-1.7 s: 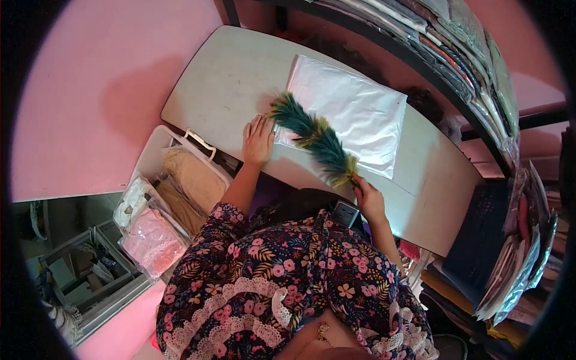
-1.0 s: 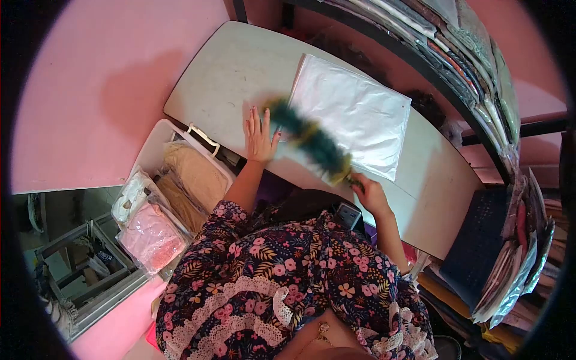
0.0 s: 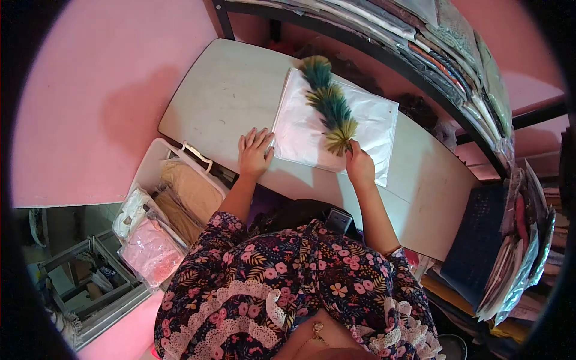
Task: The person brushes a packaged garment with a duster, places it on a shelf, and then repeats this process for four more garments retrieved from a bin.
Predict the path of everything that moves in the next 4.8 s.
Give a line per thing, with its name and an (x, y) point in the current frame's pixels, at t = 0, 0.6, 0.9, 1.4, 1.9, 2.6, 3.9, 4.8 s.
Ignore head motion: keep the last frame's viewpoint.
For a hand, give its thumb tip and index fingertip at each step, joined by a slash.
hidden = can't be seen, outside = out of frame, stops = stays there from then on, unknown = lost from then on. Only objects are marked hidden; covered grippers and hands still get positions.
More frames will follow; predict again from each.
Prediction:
green and yellow feather duster: (331, 106) (298, 129) (367, 124) (343, 149) (362, 163) (317, 152) (305, 111) (321, 135)
right hand: (344, 155)/(347, 144) (342, 164)/(343, 153) (372, 173)/(376, 164) (364, 202)/(368, 191) (374, 214)/(380, 204) (360, 193)/(362, 183) (337, 149)/(337, 139) (358, 177)/(359, 164)

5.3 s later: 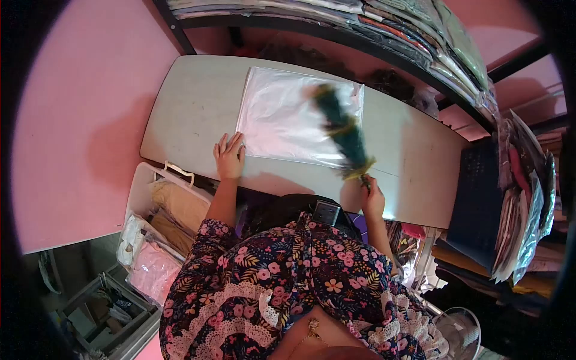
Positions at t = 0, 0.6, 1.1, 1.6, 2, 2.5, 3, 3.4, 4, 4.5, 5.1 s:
green and yellow feather duster: (345, 135) (376, 142) (403, 151) (328, 150) (296, 155) (287, 149) (325, 118) (294, 115) (332, 111) (402, 142) (423, 151)
bagged tan blouse with white collar: (301, 116) (287, 115) (247, 78) (310, 127) (318, 129) stops
left hand: (243, 148)/(241, 135) (220, 119)/(222, 116) (302, 88)/(295, 76) (262, 157)/(258, 144) (247, 169)/(247, 166) (236, 160)/(229, 148) (241, 161)/(233, 148) (242, 162)/(235, 148) (240, 162)/(233, 149) (249, 149)/(246, 135) (288, 166)/(288, 162)
right hand: (366, 185)/(369, 174) (379, 185)/(384, 177) (397, 195)/(403, 187) (365, 193)/(366, 181) (352, 182)/(349, 171) (340, 180)/(336, 168) (348, 163)/(347, 152) (330, 150)/(328, 140) (352, 155)/(352, 146) (397, 182)/(404, 174) (368, 144)/(373, 138)

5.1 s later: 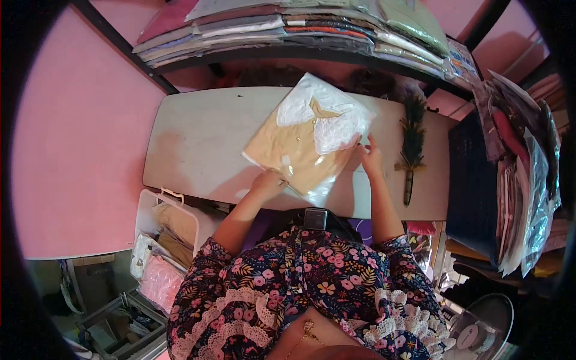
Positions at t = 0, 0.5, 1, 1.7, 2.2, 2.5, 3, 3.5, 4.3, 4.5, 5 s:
bagged tan blouse with white collar: (308, 138) (304, 136) (293, 146) outside outside stops
bagged beige knit garment with tag: (177, 223) (177, 223) (177, 223) (177, 223) (177, 223) (177, 223) (177, 223) (177, 223) (177, 223) (179, 252) (168, 255)
left hand: (281, 178)/(281, 173) (264, 154)/(256, 145) (243, 172)/(243, 143) outside (198, 14)/(190, 1) (172, 67)/(160, 51) (251, 255)/(243, 242) (235, 289)/(225, 280) (171, 237)/(163, 234) (170, 237)/(166, 235) (152, 240)/(150, 240)
right hand: (359, 146)/(363, 140) (339, 156)/(351, 144) (343, 128)/(335, 101) outside outside outside (331, 166)/(329, 151) (328, 172)/(326, 156) unknown

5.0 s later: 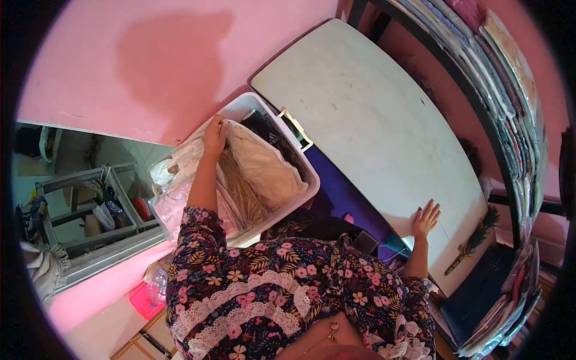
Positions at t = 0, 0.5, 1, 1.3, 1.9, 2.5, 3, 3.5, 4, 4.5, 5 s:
green and yellow feather duster: (475, 239) (475, 239) (458, 227) (456, 221) (437, 175) (377, 152) (365, 162) (374, 137) (430, 148) (445, 172) (414, 164)
bagged beige knit garment with tag: (263, 166) (437, 120) (442, 132) (395, 145) stops
left hand: (225, 123)/(224, 121) (358, 38)/(364, 32) (422, 18)/(418, 12) (336, 105)/(329, 91) (349, 164)/(359, 153) (313, 134)/(314, 120) (335, 138)/(334, 118) (352, 160)/(358, 137) (350, 159)/(356, 137) stops
right hand: (419, 209)/(433, 200) (449, 227)/(459, 223) (441, 250)/(450, 253) (439, 243)/(444, 243) (422, 220)/(431, 212) (394, 209)/(397, 196) (402, 210)/(405, 197) (407, 188)/(411, 175) (428, 195)/(433, 187) (430, 214)/(437, 208) (408, 224)/(416, 215)

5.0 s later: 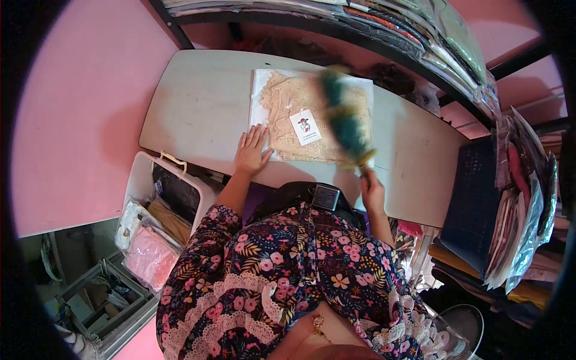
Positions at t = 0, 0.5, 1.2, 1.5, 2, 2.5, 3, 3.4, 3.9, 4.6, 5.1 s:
green and yellow feather duster: (345, 122) (320, 106) (316, 89) (368, 102) (368, 117) (281, 162) (305, 116) (293, 104) (309, 114) (409, 136) (437, 154)
right hand: (363, 180)/(366, 168) (352, 156)/(353, 143) (345, 133)/(347, 121) (381, 141)/(386, 133) (378, 167)/(382, 157) (341, 190)/(336, 177) (348, 163)/(348, 149) (335, 145)/(333, 131) (352, 165)/(352, 152) (395, 183)/(401, 176) (372, 164)/(370, 167)

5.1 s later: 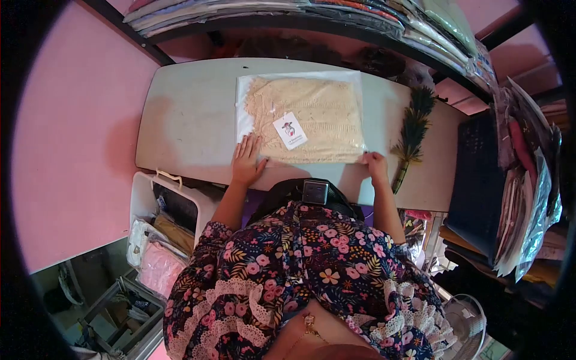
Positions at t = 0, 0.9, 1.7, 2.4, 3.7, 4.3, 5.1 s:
green and yellow feather duster: (412, 135) (412, 135) (412, 135) (282, 133) (280, 86) (293, 120) (303, 130)
bagged beige knit garment with tag: (301, 118) (300, 129) (296, 104) (303, 106) stops
left hand: (265, 159)/(258, 137) (239, 110)/(231, 105) (218, 135)/(227, 130) (247, 155)/(243, 139) (271, 150)/(264, 127) (266, 152)/(264, 129) (266, 152)/(262, 130)
right hand: (366, 154)/(364, 157) (365, 99)/(364, 102) (416, 147)/(427, 140) (350, 170)/(351, 156) (328, 127)/(330, 115) (348, 164)/(351, 153) (355, 179)/(357, 169)

